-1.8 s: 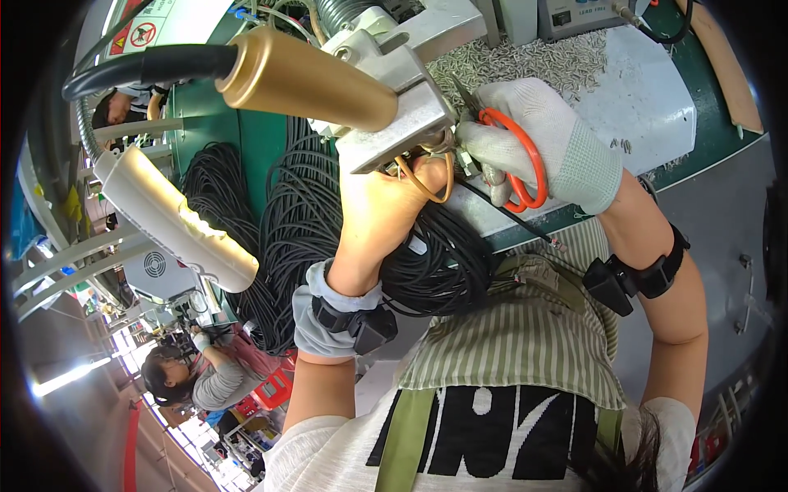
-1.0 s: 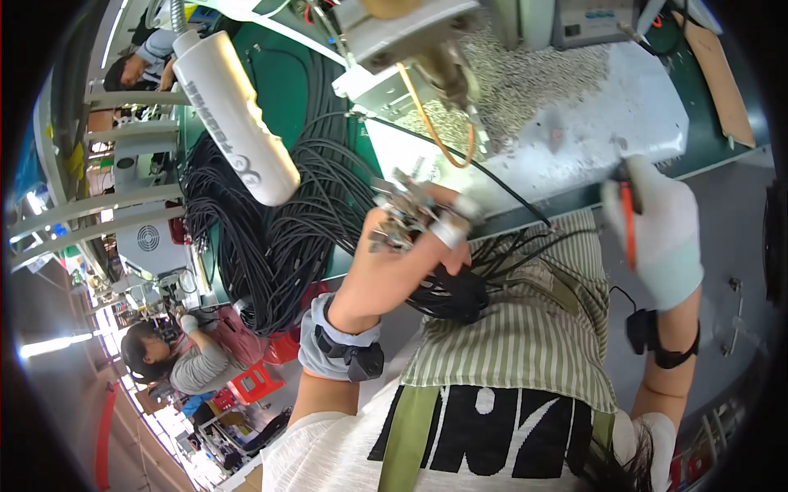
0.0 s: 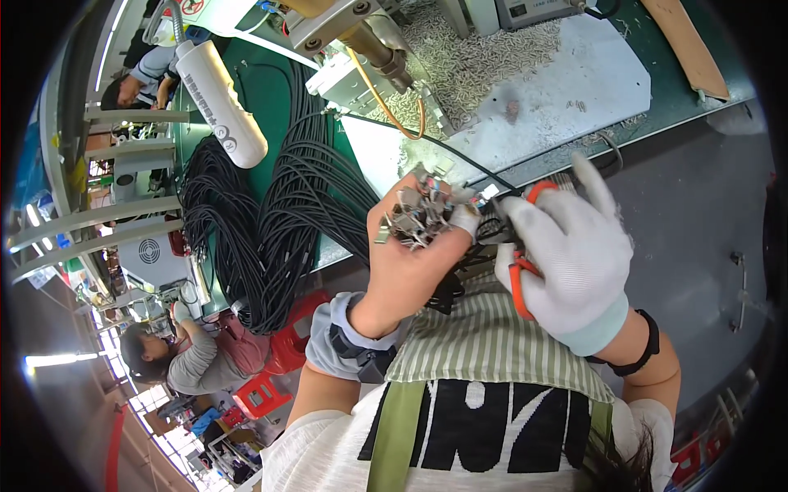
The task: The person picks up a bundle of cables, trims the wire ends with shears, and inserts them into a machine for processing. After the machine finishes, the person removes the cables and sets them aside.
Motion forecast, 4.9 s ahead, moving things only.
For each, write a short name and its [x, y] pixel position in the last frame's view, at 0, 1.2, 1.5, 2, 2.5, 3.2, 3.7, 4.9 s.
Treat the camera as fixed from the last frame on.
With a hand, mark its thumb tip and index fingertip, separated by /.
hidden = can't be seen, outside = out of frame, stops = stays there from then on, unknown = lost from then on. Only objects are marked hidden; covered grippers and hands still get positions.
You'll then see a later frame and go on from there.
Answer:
red-handled shears: [517, 256] [507, 250] [490, 113] [466, 93] [463, 96] [500, 101] [547, 202] [507, 267]
bundle of black cables with metal connectors: [425, 221] [424, 271] [418, 220] [414, 200] [415, 206] [406, 204] [437, 240] [414, 231]
left hand: [466, 222]/[447, 199] [449, 214]/[445, 195] [399, 126]/[401, 125] [420, 128]/[410, 127] [421, 134]/[412, 126] [382, 125]/[384, 117] [472, 258]/[477, 215] [466, 229]/[449, 206]
right hand: [519, 219]/[521, 204] [486, 238]/[504, 241] [466, 114]/[482, 127] [436, 103]/[460, 106] [435, 107]/[460, 119] [475, 104]/[483, 116] [508, 210]/[516, 224] [486, 259]/[498, 246]

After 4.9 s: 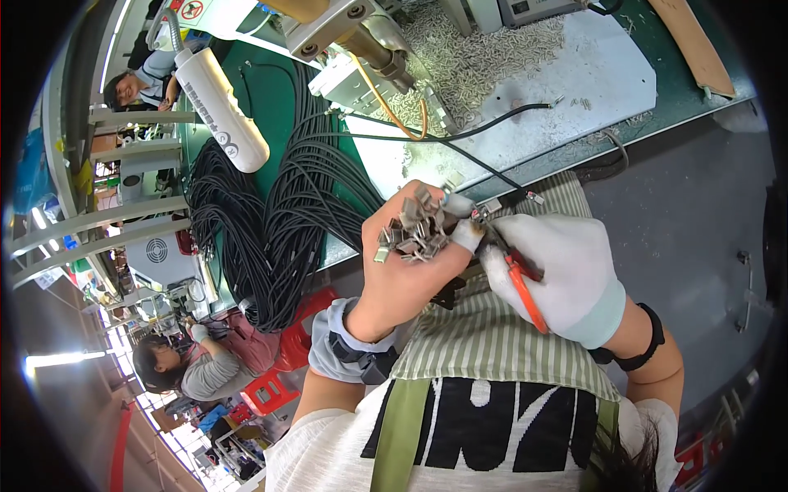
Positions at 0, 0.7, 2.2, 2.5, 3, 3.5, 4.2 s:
red-handled shears: [513, 268] [522, 248] [473, 95] [470, 92] [540, 196] [520, 233] [485, 273]
bundle of black cables with metal connectors: [421, 231] [432, 272] [420, 202] [425, 208] [450, 240] [418, 254] [395, 243]
left hand: [473, 230]/[456, 207] [447, 208]/[444, 198] [426, 126]/[421, 131] [419, 124]/[420, 128] [461, 247]/[467, 211] [457, 269]/[445, 220] [447, 243]/[422, 227]
right hand: [493, 260]/[505, 247] [497, 242]/[501, 240] [450, 112]/[458, 110] [449, 104]/[461, 114] [523, 183]/[528, 192] [491, 221]/[489, 220] [487, 247]/[483, 233]

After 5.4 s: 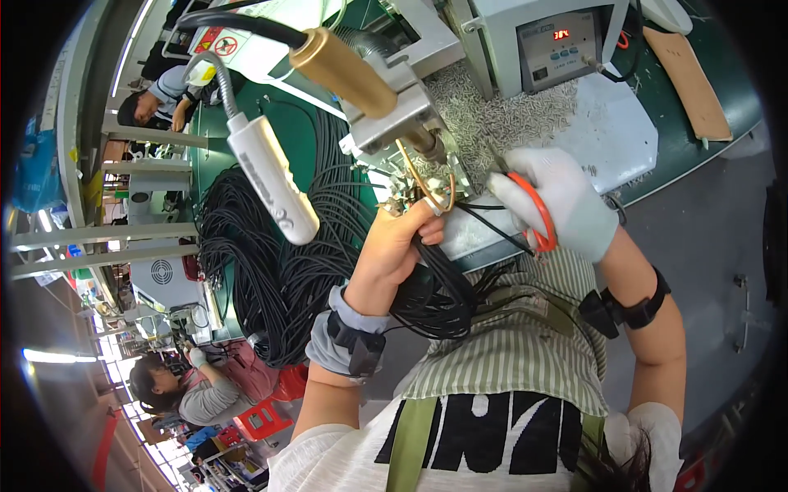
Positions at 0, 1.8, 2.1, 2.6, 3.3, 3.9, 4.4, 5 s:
red-handled shears: [521, 187] [556, 251] [530, 265] [493, 308] [491, 307] [502, 314] [483, 325] [483, 321]
bundle of black cables with metal connectors: [441, 280] [440, 285] [429, 292] [411, 281] [404, 282] [389, 296] [395, 299] [401, 303]
left hand: [435, 201]/[434, 195] [452, 297]/[465, 282] [477, 305]/[479, 275] [452, 284]/[438, 255] [444, 287]/[430, 256] [436, 290]/[418, 265] [438, 290]/[420, 262] [445, 293]/[425, 264]
right hand: [497, 183]/[518, 194] [541, 249]/[541, 232] [503, 278]/[505, 259] [495, 285]/[493, 268] [499, 289]/[488, 267] [479, 318]/[479, 311] [485, 296]/[481, 279] [470, 314]/[470, 299]

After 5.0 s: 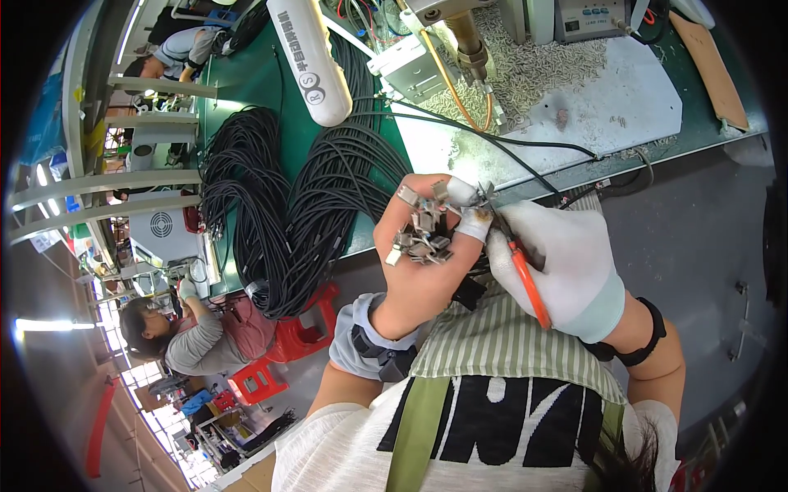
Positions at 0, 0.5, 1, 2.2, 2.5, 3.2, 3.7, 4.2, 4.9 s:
red-handled shears: [517, 256] [530, 257] [569, 199] [522, 92] [522, 89] [555, 196] [527, 240] [536, 258] [565, 210]
bundle of black cables with metal connectors: [426, 231] [435, 222] [443, 252] [457, 200] [458, 201] [465, 231] [439, 210] [442, 234] [441, 253]
left hand: [475, 223]/[456, 189] [491, 224]/[478, 196] [455, 168]/[449, 168] [478, 126]/[469, 111] [480, 117]/[473, 122] [492, 266]/[517, 236] [478, 216]/[466, 188] [485, 213]/[477, 192] [459, 170]/[454, 170]
right hand: [503, 247]/[504, 229] [514, 235]/[514, 225] [539, 194]/[555, 193] [494, 99]/[515, 114] [497, 101]/[516, 111] [528, 200]/[533, 187] [529, 204]/[531, 188] [510, 248]/[520, 240] [537, 199]/[550, 213]

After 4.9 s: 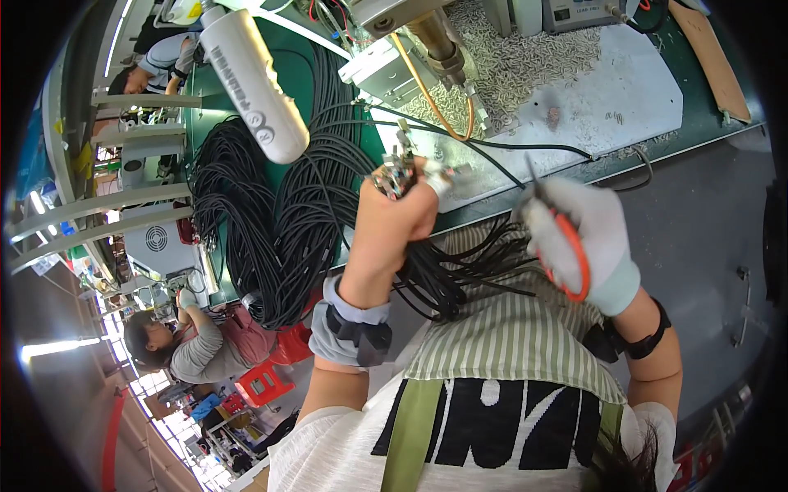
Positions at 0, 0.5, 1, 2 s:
red-handled shears: [559, 221] [512, 97] [511, 95] [610, 224]
bundle of black cables with metal connectors: [428, 268] [442, 216] [446, 216] [435, 244]
left hand: [445, 180]/[440, 180] [457, 126]/[451, 130] [457, 126]/[453, 126] [356, 175]/[388, 192]
right hand: [528, 211]/[542, 224] [482, 97]/[502, 115] [481, 108]/[500, 114] [593, 196]/[596, 184]

